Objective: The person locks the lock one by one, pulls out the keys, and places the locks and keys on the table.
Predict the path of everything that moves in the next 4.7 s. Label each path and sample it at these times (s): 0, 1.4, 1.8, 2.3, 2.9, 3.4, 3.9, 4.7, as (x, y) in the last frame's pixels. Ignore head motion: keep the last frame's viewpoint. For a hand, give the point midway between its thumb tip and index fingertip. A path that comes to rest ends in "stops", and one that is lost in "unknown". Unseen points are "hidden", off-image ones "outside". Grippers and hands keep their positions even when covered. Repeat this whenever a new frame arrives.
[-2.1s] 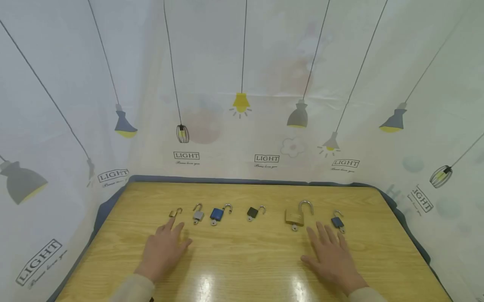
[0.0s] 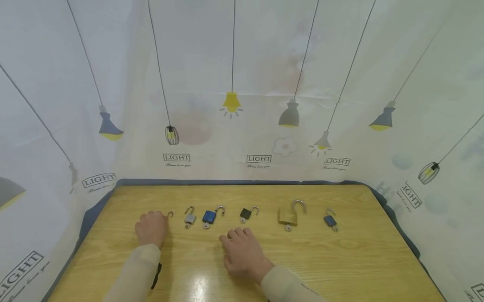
small brass padlock: (167, 216) (188, 217) (212, 220) (236, 234) (248, 242) (250, 244) (252, 246) (255, 243)
left hand: (168, 217) (193, 211) (215, 217) (236, 229) (248, 237) (249, 240) (253, 242) (257, 240)
right hand: (225, 241) (236, 240) (246, 236) (255, 232) (257, 231) (254, 233) (252, 235) (255, 231)

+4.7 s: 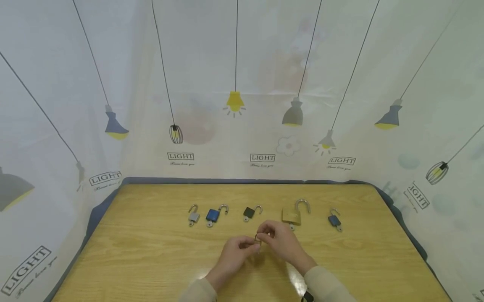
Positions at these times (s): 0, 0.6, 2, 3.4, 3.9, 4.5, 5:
left hand: (260, 239) (259, 239) (260, 241) (253, 231) (253, 231) unknown
right hand: (257, 230) (256, 231) (256, 233) (253, 242) stops

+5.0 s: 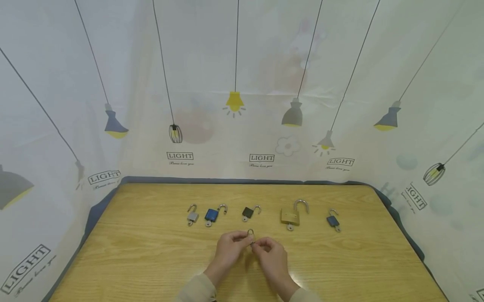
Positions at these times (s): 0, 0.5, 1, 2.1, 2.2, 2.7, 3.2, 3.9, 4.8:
small brass padlock: (250, 237) (250, 238) (244, 232) (234, 236) (231, 238) (210, 241) (200, 242) stops
small key of the brass padlock: (252, 245) (251, 246) (249, 248) (246, 251) (245, 250) (242, 254) (237, 254) (231, 258) (201, 257)
left hand: (253, 231) (252, 231) (247, 226) (237, 232) (234, 233) (214, 236) (204, 238) (200, 238) (199, 235)
right hand: (253, 239) (252, 241) (251, 243) (248, 248) (247, 248) (244, 253) (240, 254) (234, 258) (208, 258)

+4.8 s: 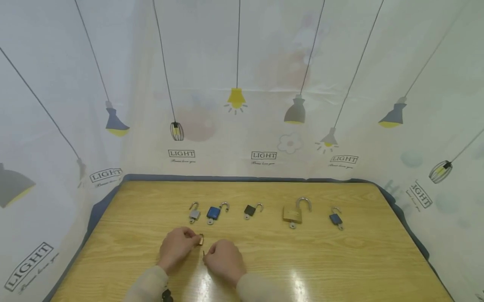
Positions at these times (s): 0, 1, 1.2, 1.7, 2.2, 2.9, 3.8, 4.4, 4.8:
left hand: (201, 233) (191, 230) (192, 229) (195, 225) (197, 212) (198, 217) (201, 215) (198, 211) (202, 210)
right hand: (210, 257) (206, 255) (205, 254) (230, 244) (257, 240) (277, 243) (275, 244) (273, 244) (271, 244)

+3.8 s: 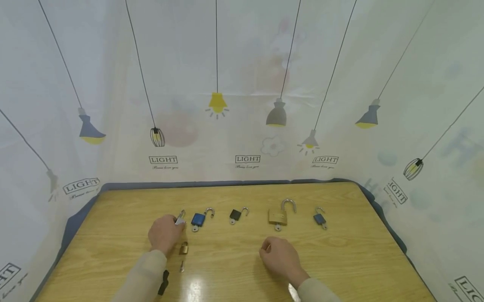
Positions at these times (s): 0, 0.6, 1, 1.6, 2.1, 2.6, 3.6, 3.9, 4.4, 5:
silver padlock: (180, 220) (177, 218) (181, 216) (214, 232) (229, 240) (236, 245) (238, 247) stops
small key of the silver padlock: hidden hidden hidden (212, 241) (226, 251) (233, 256) hidden hidden hidden hidden
left hand: (185, 222) (182, 218) (186, 216) (217, 229) (231, 236) (238, 239) (239, 242) stops
right hand: (261, 248) (259, 248) (257, 247) (254, 246) (249, 232) (243, 224) (242, 225) (241, 226) (241, 227) (240, 231)

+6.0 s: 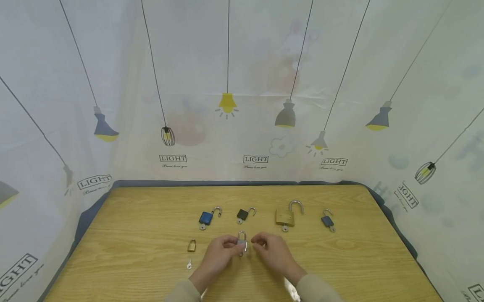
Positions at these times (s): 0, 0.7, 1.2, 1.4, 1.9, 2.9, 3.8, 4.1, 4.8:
silver padlock: (242, 244) (241, 243) (244, 243) (244, 243) (242, 242) (241, 241) (239, 240) (238, 239) (227, 240)
left hand: (244, 239) (242, 237) (245, 236) (245, 236) (244, 236) (243, 235) (241, 234) (240, 234) (228, 235)
right hand: (252, 238) (244, 247) (245, 246) (244, 247) (241, 248) (241, 245) (239, 255) (239, 257) (240, 260)

